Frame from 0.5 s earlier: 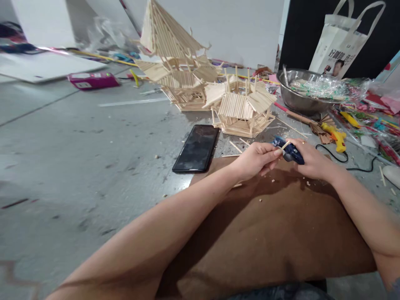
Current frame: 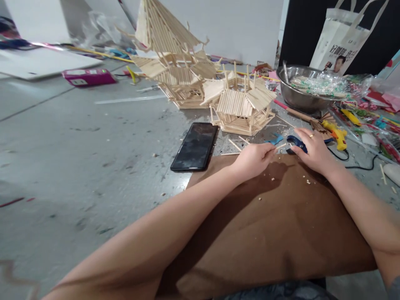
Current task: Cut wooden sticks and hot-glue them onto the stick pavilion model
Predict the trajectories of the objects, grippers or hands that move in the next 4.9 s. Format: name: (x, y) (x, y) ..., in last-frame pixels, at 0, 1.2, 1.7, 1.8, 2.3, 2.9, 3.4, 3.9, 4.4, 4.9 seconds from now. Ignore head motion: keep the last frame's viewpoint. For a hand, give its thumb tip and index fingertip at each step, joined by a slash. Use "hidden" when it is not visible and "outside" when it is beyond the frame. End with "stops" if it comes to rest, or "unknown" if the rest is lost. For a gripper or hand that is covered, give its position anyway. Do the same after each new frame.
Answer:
short wooden stick: (280, 147) (286, 151) (282, 145) (285, 151) (235, 118) (215, 111) (217, 111) (216, 110) (217, 109) hidden
left hand: (275, 152)/(272, 160) (285, 149)/(280, 161) (282, 152)/(282, 150) (285, 157)/(282, 159) (239, 119)/(229, 127) (218, 109)/(212, 115) (218, 110)/(214, 112) stops
right hand: (291, 148)/(292, 132) (288, 153)/(287, 161) (288, 149)/(284, 143) (287, 152)/(283, 151) (287, 154)/(285, 152) (284, 163)/(280, 163) stops

